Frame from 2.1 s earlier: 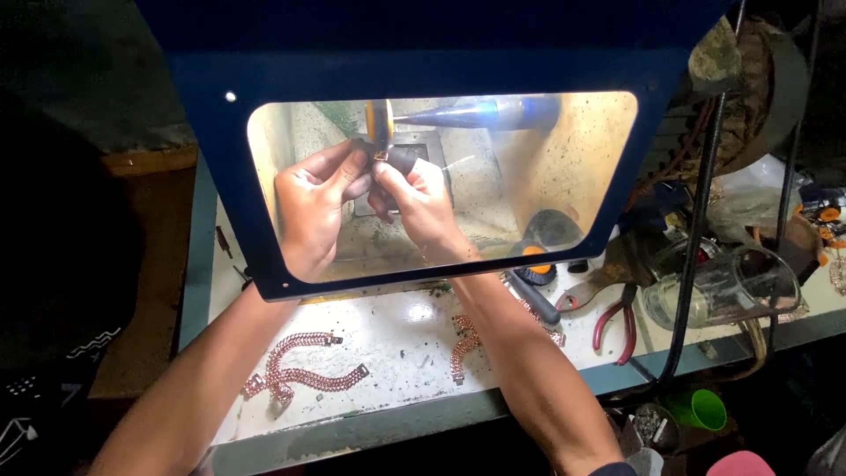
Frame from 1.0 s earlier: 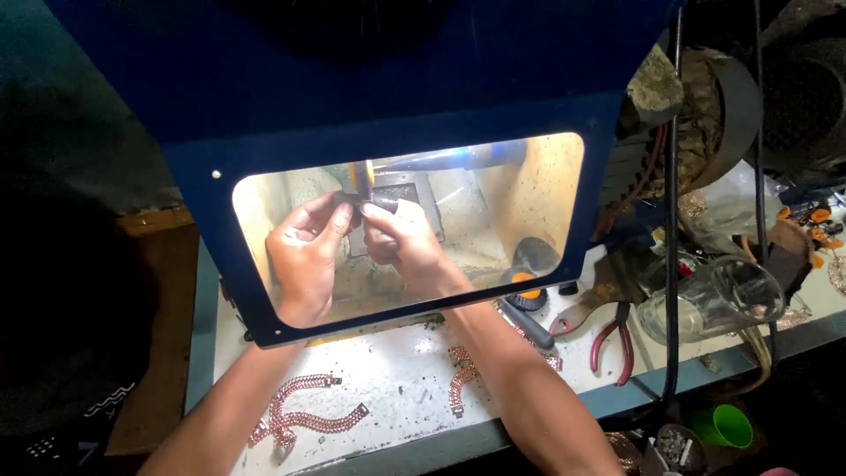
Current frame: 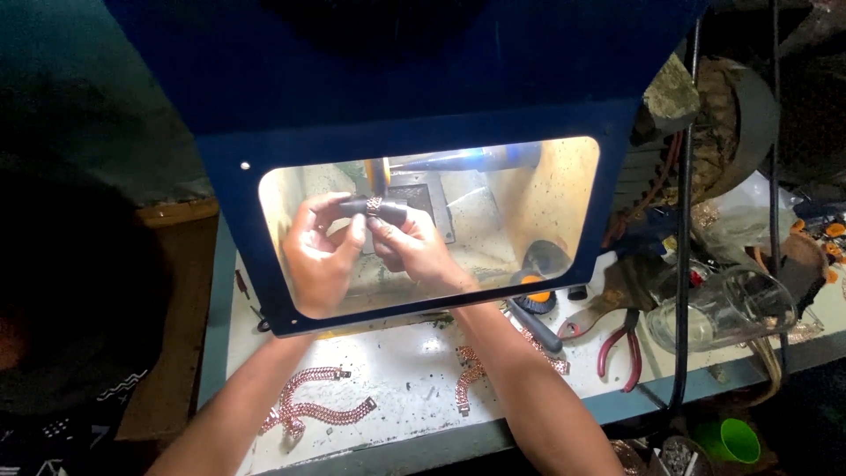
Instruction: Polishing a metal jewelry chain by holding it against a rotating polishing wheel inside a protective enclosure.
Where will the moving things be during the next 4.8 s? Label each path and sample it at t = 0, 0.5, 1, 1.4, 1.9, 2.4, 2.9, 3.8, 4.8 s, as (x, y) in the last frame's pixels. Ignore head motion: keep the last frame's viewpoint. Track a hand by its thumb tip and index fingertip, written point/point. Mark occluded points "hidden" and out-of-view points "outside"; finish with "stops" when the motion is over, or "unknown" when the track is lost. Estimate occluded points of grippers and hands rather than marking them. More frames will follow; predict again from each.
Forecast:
rose-gold chain bracelet: (373, 208) (365, 215) (384, 223) (386, 221) (383, 205) stops
left hand: (368, 217)/(347, 195) (374, 223)/(365, 206) (373, 226)/(379, 202) (366, 214)/(359, 190) (377, 198)/(368, 180) (370, 199)/(363, 182) (369, 200)/(361, 181) (368, 199)/(359, 185) (369, 204)/(357, 187)
right hand: (366, 212)/(368, 234) (380, 240)/(385, 247) (384, 238)/(381, 238) (385, 235)/(379, 236) (378, 209)/(379, 227) (371, 209)/(373, 227) (371, 204)/(370, 226) (370, 213)/(365, 217) (371, 203)/(367, 223)

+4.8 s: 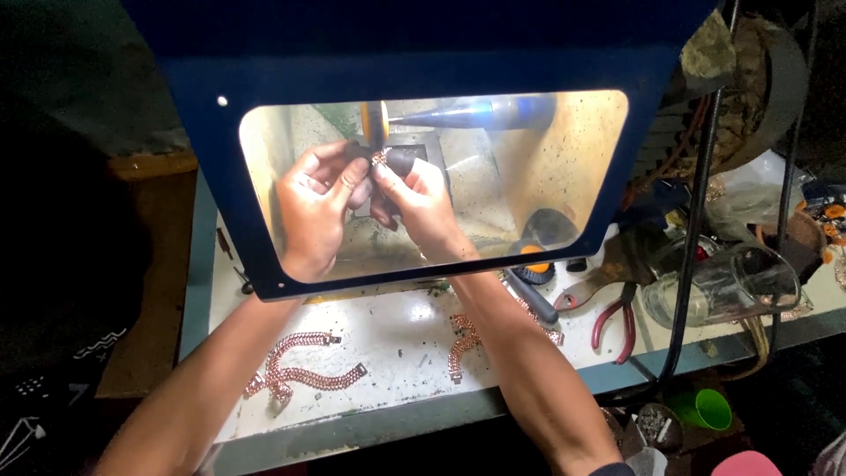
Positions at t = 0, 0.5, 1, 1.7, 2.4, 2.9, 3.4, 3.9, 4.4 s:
rose-gold chain bracelet: (379, 159) (377, 162) (375, 157) (377, 158) (376, 158) (376, 156) (376, 151) (378, 179) (374, 182)
left hand: (365, 159)/(351, 139) (361, 153)/(348, 135) (361, 155)/(349, 136) (360, 153)/(344, 133) (360, 158)/(344, 136) (364, 153)/(345, 132) (356, 158)/(336, 131) (381, 193)/(361, 165) (377, 188)/(368, 168)
right hand: (368, 157)/(363, 179) (367, 163)/(363, 178) (367, 153)/(363, 183) (372, 158)/(375, 181) (368, 158)/(385, 195) (371, 149)/(389, 189) (362, 153)/(378, 195) (364, 193)/(365, 214) (366, 211)/(372, 218)

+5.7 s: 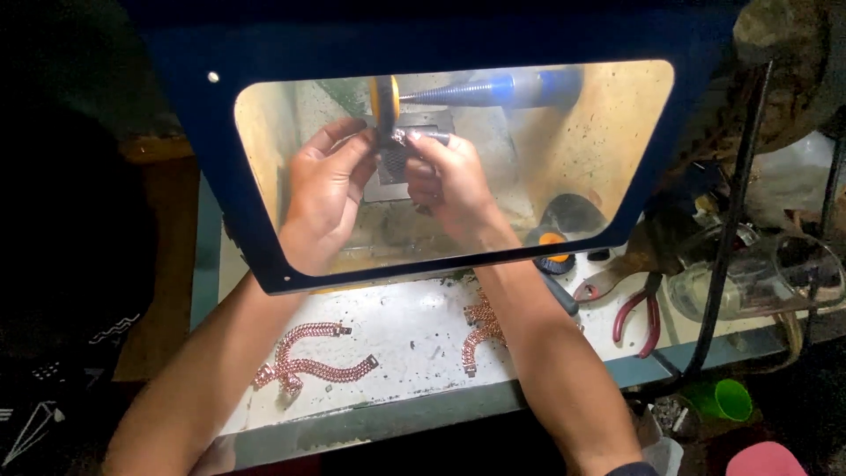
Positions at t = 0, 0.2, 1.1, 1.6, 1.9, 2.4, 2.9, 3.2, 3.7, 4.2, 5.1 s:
rose-gold chain bracelet: (398, 136) (400, 136) (400, 136) (386, 150) (385, 161) (395, 158) (392, 153) (391, 154) (389, 148) stops
left hand: (385, 131)/(365, 115) (380, 130)/(361, 117) (377, 127)/(361, 120) (366, 141)/(348, 126) (373, 142)/(354, 122) (390, 135)/(381, 120) (379, 134)/(373, 121) (378, 135)/(372, 121) (375, 132)/(369, 119) stops
right hand: (407, 130)/(424, 153) (405, 136)/(426, 156) (403, 140)/(428, 163) (396, 153)/(415, 178) (381, 174)/(377, 179) (383, 147)/(377, 162) (378, 141)/(369, 161) (382, 143)/(373, 165) (380, 150)/(373, 163) (374, 152)/(366, 165) (375, 154)/(365, 158)

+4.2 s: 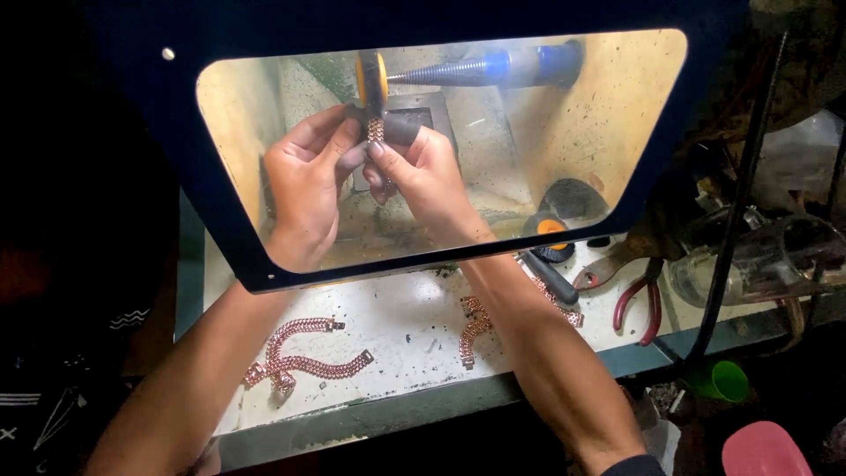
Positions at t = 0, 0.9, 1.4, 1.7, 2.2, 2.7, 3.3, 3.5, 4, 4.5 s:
rose-gold chain bracelet: (375, 134) (375, 131) (376, 132) (339, 93) (339, 93) (370, 144) (413, 213) (456, 269) (436, 313) (431, 328)
left hand: (359, 115)/(352, 101) (358, 115)/(351, 100) (356, 114)/(350, 101) (359, 121)/(351, 105) (312, 124)/(310, 109) (312, 127)/(315, 110) (408, 227)/(421, 189) (402, 251)/(420, 247) (407, 286)/(428, 286) (393, 295)/(400, 285)
right hand: (362, 137)/(353, 151) (364, 139)/(353, 144) (364, 140)/(353, 145) (368, 146)/(352, 136) (393, 131)/(411, 118) (333, 98)/(341, 83) (420, 197)/(412, 163) (448, 243)/(441, 204) (450, 352)/(448, 282) (465, 386)/(467, 330)

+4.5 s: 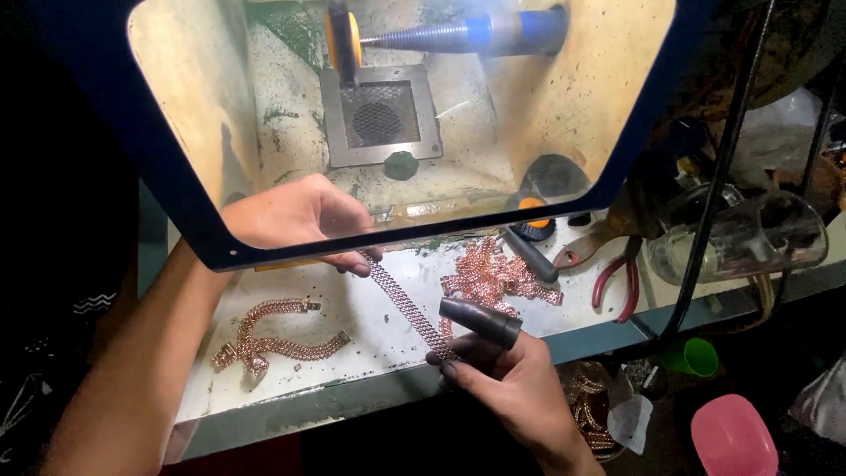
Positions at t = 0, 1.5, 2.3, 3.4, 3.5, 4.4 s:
rose-gold chain bracelet: (408, 308) (377, 329) (377, 325) (372, 204) (366, 187) (352, 116)
green polishing compound lump: (400, 165) hidden (366, 92) hidden hidden hidden
left hand: (370, 275)/(378, 266) (348, 273)/(360, 266) (354, 268)/(359, 270) (364, 151)/(362, 129) (353, 125)/(347, 105) (336, 98)/(345, 70)
right hand: (445, 367)/(447, 311) (394, 170)/(393, 157) (354, 103)/(379, 57) (373, 120)/(373, 162) (345, 136)/(343, 158) (341, 96)/(328, 107)

